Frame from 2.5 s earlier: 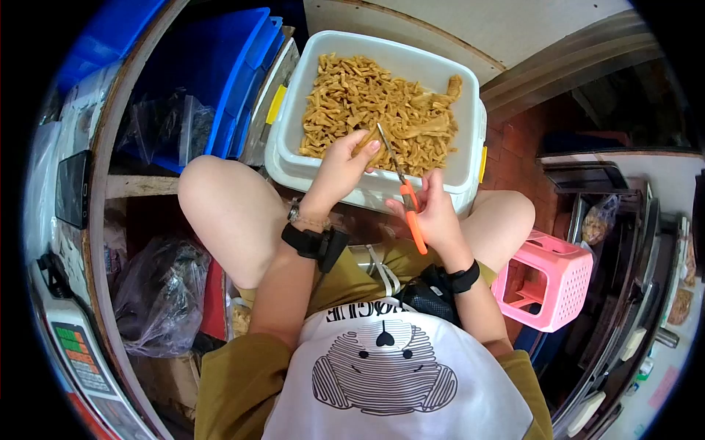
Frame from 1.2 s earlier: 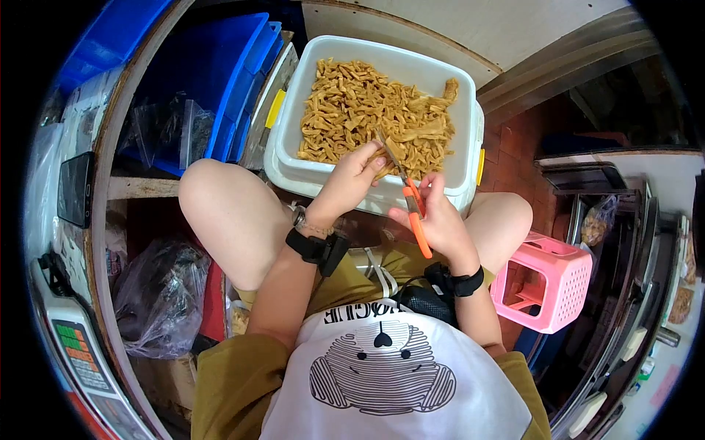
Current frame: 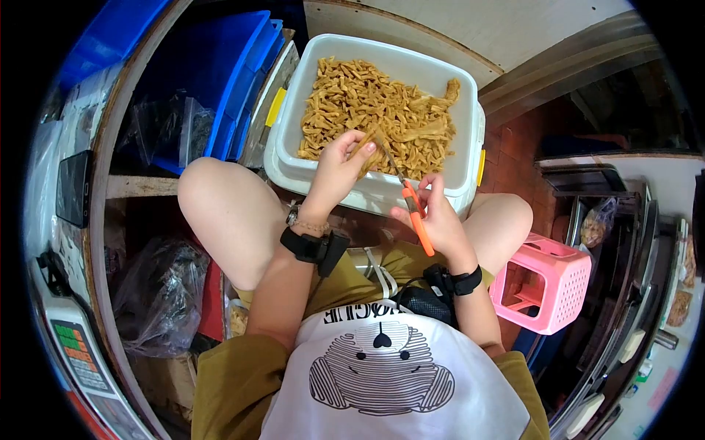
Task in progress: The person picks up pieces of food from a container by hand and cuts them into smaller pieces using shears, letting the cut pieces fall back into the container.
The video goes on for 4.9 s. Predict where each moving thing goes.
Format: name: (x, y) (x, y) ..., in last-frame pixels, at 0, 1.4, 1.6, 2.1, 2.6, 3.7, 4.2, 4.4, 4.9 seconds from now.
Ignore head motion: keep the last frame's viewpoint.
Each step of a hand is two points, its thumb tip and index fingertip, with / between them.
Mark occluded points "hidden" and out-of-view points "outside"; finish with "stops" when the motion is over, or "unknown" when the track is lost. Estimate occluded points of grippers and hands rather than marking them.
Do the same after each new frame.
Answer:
tan piece of dried food: (369, 147) (385, 165) (378, 159) (368, 147) (376, 151) (367, 140) (370, 142) (380, 155) (381, 154)
left hand: (373, 141)/(375, 142) (390, 163)/(385, 157) (382, 153)/(377, 142) (373, 145)/(368, 135) (381, 151)/(375, 143) (369, 136)/(372, 136) (378, 139)/(382, 139) (391, 151)/(394, 154) (391, 150)/(394, 152)
right hand: (390, 210)/(422, 186) (391, 207)/(424, 184) (391, 203)/(429, 185) (393, 200)/(429, 186) (395, 195)/(430, 182) (390, 210)/(425, 184) stops

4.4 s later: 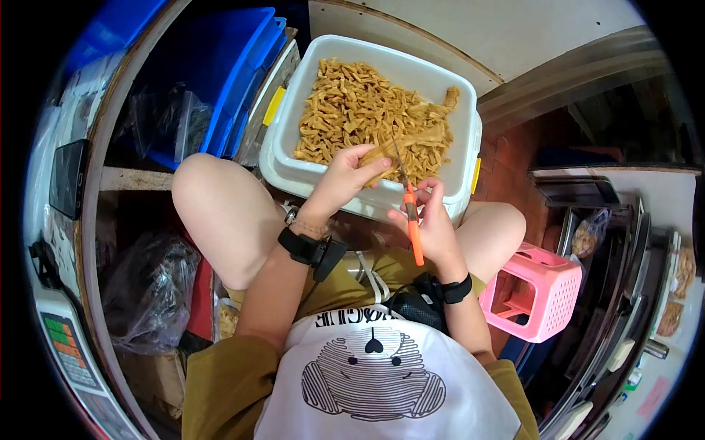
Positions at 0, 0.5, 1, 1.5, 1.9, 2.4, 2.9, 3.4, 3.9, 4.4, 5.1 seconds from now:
tan piece of dried food: (378, 159) (379, 159) (380, 171) (373, 159) (365, 138) (375, 157) (374, 159) (371, 153) (371, 165) (365, 151) (359, 138)
left hand: (390, 156)/(392, 160) (389, 156)/(391, 158) (391, 176)/(388, 171) (382, 166)/(370, 152) (368, 137)/(372, 134) (384, 156)/(386, 153) (388, 158)/(387, 157) (378, 148)/(379, 142) (382, 168)/(375, 155) (371, 154)/(367, 142) (361, 131)/(368, 127)

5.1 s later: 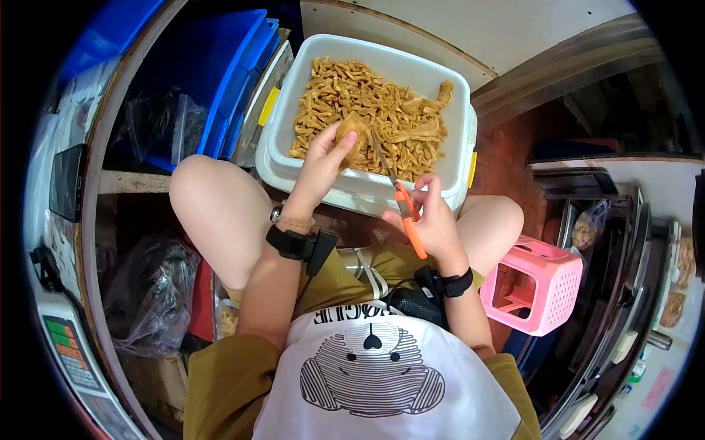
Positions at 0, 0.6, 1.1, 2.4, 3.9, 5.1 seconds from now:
tan piece of dried food: (351, 134) (363, 155) (365, 165) (363, 163) (354, 149) (355, 148)
left hand: (353, 127)/(360, 123) (378, 154)/(379, 156) (378, 165)/(373, 165) (375, 164)/(364, 159) (366, 145)/(369, 140) (363, 149)/(359, 141)

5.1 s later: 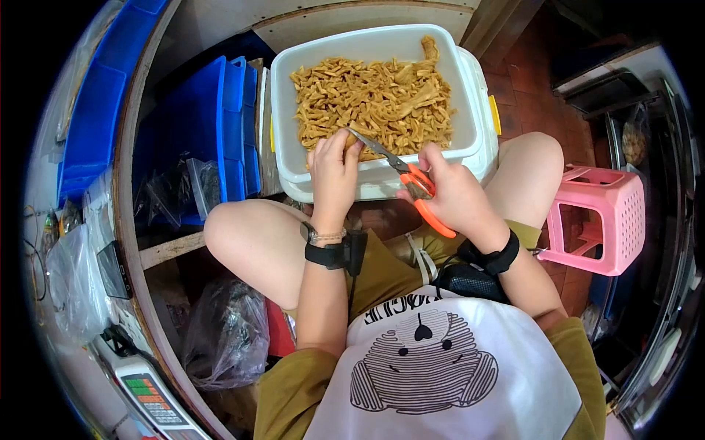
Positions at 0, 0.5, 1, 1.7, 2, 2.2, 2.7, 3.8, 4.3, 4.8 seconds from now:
orange-handled shears: (408, 174) (417, 163) (408, 171) (407, 171) (408, 173) (409, 171) (402, 169) (408, 163) (406, 172) (406, 173)
tan piece of dried food: (350, 143) (344, 139) (350, 151) (349, 147) (364, 156) (361, 154) (347, 142) (340, 144) (359, 151) (346, 148)
left hand: (358, 141)/(352, 134) (350, 134)/(339, 121) (348, 133)/(352, 125) (353, 137)/(357, 134) (366, 145)/(367, 151) (368, 148)/(365, 152) (354, 141)/(347, 135) (339, 129)/(338, 122) (356, 137)/(360, 129) (350, 137)/(355, 132)
right hand: (400, 191)/(426, 164) (406, 183)/(440, 155) (399, 200)/(429, 160) (399, 194)/(430, 160) (397, 195)/(429, 162) (399, 193)/(430, 160) (395, 189)/(425, 163) (398, 186)/(435, 157) (397, 200)/(428, 163) (399, 195)/(426, 165)

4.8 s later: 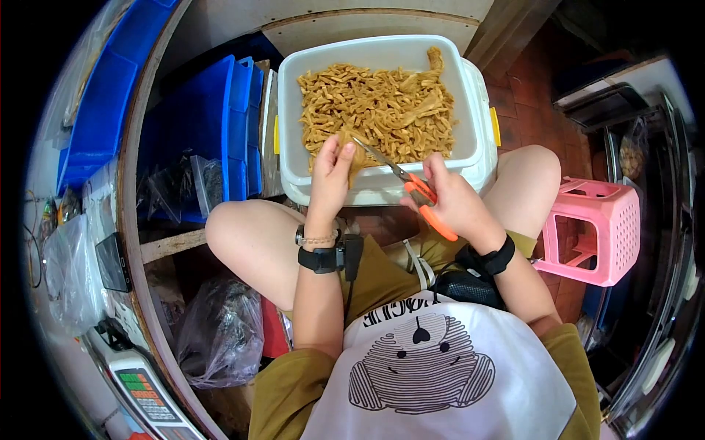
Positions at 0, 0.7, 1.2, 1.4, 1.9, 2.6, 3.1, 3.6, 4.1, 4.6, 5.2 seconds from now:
left hand: (356, 144)/(360, 138) (365, 150)/(362, 148) (370, 156)/(364, 150) (366, 147)/(359, 140) (345, 143)/(344, 118) (355, 142)/(354, 130) (349, 139)/(355, 133) (372, 156)/(372, 154) (362, 149)/(361, 147) (364, 149)/(353, 143) (356, 142)/(357, 136)

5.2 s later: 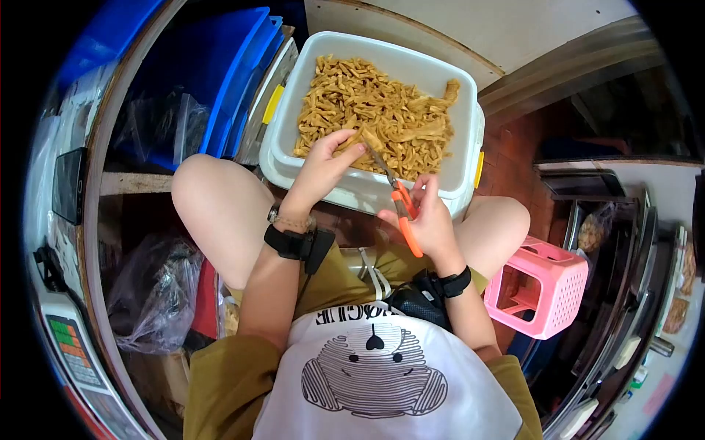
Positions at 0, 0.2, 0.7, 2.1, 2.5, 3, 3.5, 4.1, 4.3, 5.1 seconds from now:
left hand: (363, 142)/(365, 136) (371, 153)/(375, 147) (367, 143)/(364, 136) (363, 156)/(367, 144) (357, 148)/(358, 135) (359, 137)/(349, 125) (367, 148)/(363, 136) (371, 152)/(366, 147) (363, 144)/(355, 136) (368, 152)/(362, 140)

